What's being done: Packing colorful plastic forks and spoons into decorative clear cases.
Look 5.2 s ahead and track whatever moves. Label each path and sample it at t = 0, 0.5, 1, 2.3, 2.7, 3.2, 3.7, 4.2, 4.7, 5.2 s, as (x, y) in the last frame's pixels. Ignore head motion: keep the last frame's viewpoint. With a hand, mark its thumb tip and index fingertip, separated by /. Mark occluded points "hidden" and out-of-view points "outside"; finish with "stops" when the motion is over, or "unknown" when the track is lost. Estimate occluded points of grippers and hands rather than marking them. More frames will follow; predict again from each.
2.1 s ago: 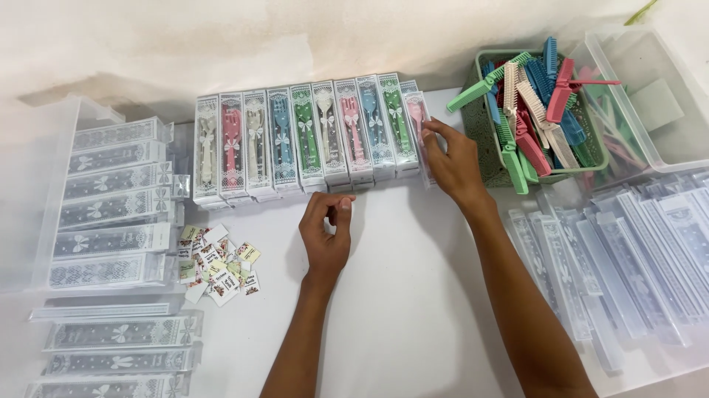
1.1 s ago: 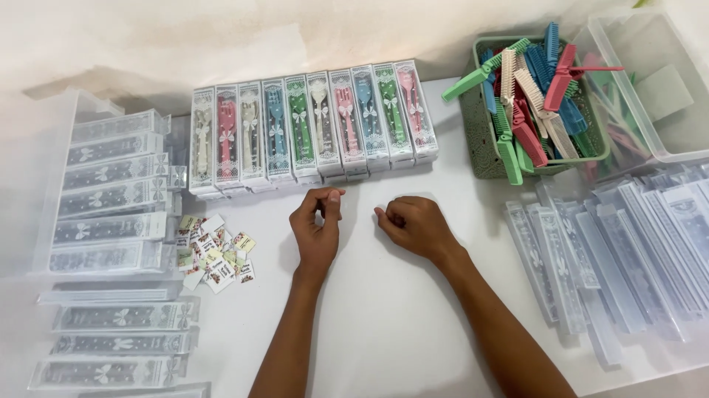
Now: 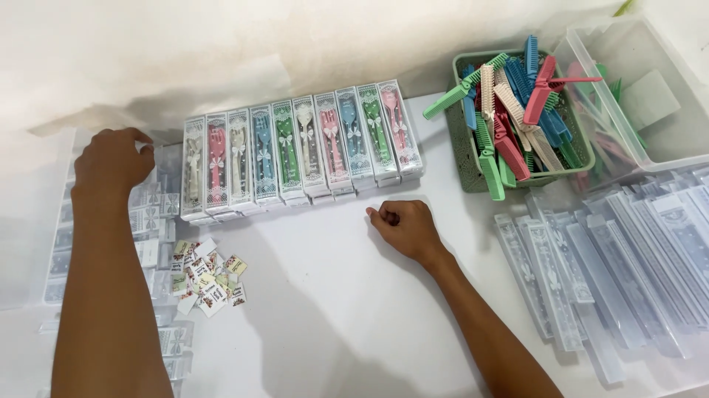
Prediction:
clear lace-patterned case: hidden (129, 88) (221, 151) (358, 267) (363, 270) (360, 276) (364, 278) (373, 269) (359, 266) (355, 265)
left hand: (146, 151)/(145, 143) (124, 82)/(120, 84) (162, 71)/(156, 86) (327, 212)/(342, 203) (336, 211)/(335, 205) (339, 213)/(337, 209) (336, 212)/(343, 203) (335, 216)/(341, 213) (335, 202)/(335, 205) (329, 199)/(334, 203)
right hand: (369, 212)/(386, 225) (370, 210)/(383, 224) (372, 208)/(381, 221) (353, 214)/(355, 204) (359, 214)/(360, 206) (360, 214)/(363, 212) (360, 214)/(363, 210) (356, 211)/(356, 205) (353, 205)/(354, 197) (370, 192)/(369, 188)

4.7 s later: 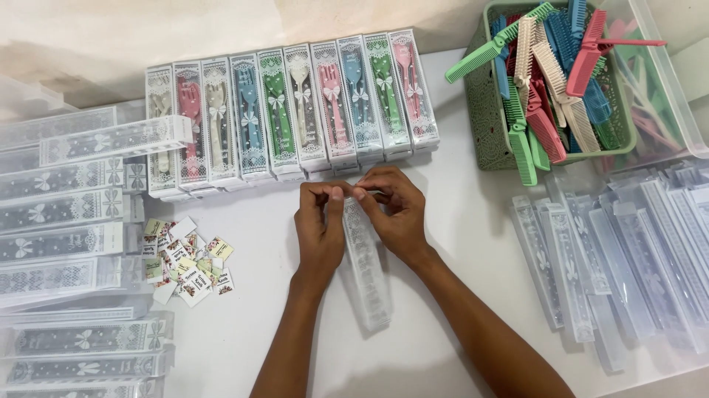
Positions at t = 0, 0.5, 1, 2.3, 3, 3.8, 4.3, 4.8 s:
green plastic spoon: hidden hidden hidden hidden hidden hidden (687, 39) (702, 1)
green plastic fork: hidden hidden hidden hidden hidden (661, 39) (684, 34) (686, 74)
right hand: (359, 194)/(360, 185) (380, 180)/(379, 175) outside (643, 68)/(662, 60) (642, 70)/(653, 61) (661, 52)/(673, 54) (695, 15)/(686, 23) outside

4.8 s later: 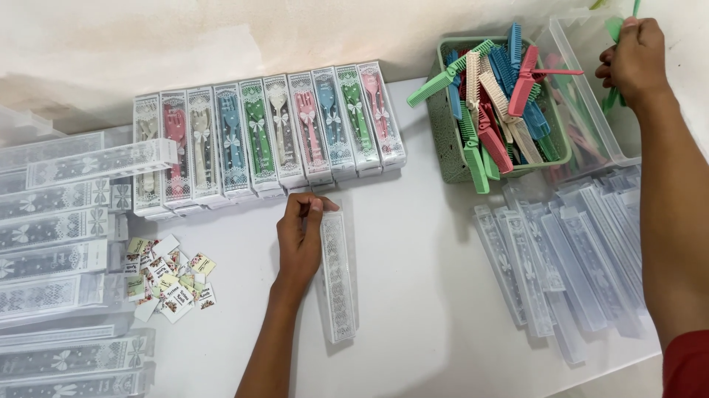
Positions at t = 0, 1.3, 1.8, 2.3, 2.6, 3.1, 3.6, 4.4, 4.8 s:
clear lace-patterned case: (338, 275) (334, 268) (301, 270) (306, 274) (307, 275) (310, 273) (309, 272) (312, 274) (326, 281)
green plastic spoon: (614, 39) hidden (404, 200) (334, 280) stops
green plastic fork: (610, 97) hidden (464, 95) (341, 209) (351, 204) (366, 210) stops
green plastic chopsticks: (635, 13) hidden (471, 79) (337, 204) (349, 199) (352, 175) (385, 170) (388, 176) (379, 146)
left hand: (316, 202)/(322, 207) (309, 195)/(317, 199) (263, 198)/(272, 203) (278, 200)/(285, 203) (281, 200)/(288, 204) (282, 198)/(289, 202) (283, 197)/(290, 201) (285, 199)/(293, 205) (302, 205)/(311, 208)

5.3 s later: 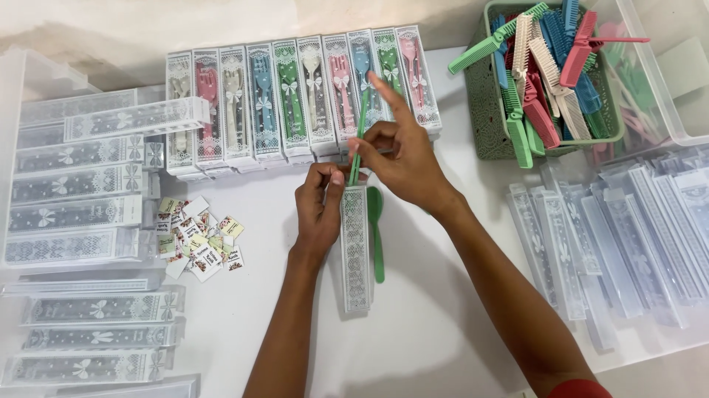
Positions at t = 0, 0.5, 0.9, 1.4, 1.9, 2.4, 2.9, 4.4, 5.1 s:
green plastic spoon: (377, 232) (377, 232) (377, 232) (377, 232) (377, 232) (370, 247) (368, 175) (384, 134) (376, 127)
green plastic fork: hidden hidden hidden (385, 175) (376, 227) (377, 231) (374, 168) (386, 137) (380, 129)
green plastic chopsticks: (360, 138) (357, 165) hidden hidden hidden hidden hidden hidden hidden
right hand: (353, 145)/(369, 83) (351, 165)/(352, 115) (359, 157)/(357, 149) (389, 192)/(404, 182) (367, 228)/(382, 225) (364, 207)/(382, 203) (379, 153)/(377, 125) (396, 111)/(385, 98) (390, 134)/(389, 90)

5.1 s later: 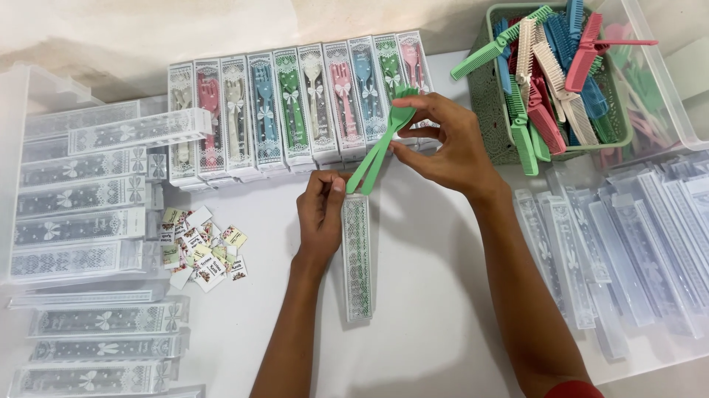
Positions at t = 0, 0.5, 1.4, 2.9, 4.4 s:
clear lace-patterned case: (357, 256) (361, 261) (361, 260) (357, 251) (380, 235)
green plastic spoon: (380, 149) (381, 149) (397, 133) hidden hidden
green plastic fork: (384, 142) (384, 141) (402, 123) hidden hidden
left hand: (340, 181)/(344, 186) (354, 186)/(356, 190) (346, 185)/(351, 188) (333, 178)/(340, 182) (349, 179)/(353, 170)
right hand: (394, 144)/(392, 101) (390, 147)/(386, 101) (410, 108)/(419, 78) (373, 177)/(366, 170) (369, 188)/(365, 170)

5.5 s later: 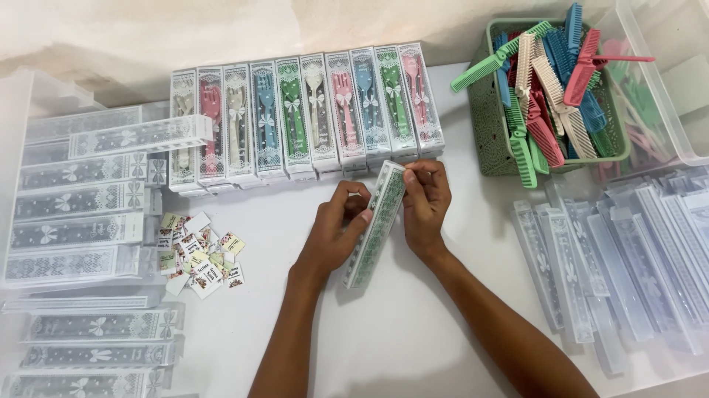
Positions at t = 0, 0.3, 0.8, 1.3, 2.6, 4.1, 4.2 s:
clear lace-patterned case: (374, 226) (368, 229) (361, 241) (362, 241) (175, 94) (180, 130) (180, 130)
empty clear case with bow print: (141, 137) (141, 137) (106, 147) (75, 151) (75, 151) hidden hidden
left hand: (368, 211)/(367, 199) (363, 203)/(363, 201) (196, 133)/(185, 117) (229, 125)/(227, 118) (189, 120)/(158, 107) (122, 135)/(134, 117) (124, 144)/(137, 129)
right hand: (409, 175)/(410, 171) (405, 176)/(404, 172) (381, 184)/(380, 181) (380, 184)/(379, 181) (365, 193)/(367, 194) stops

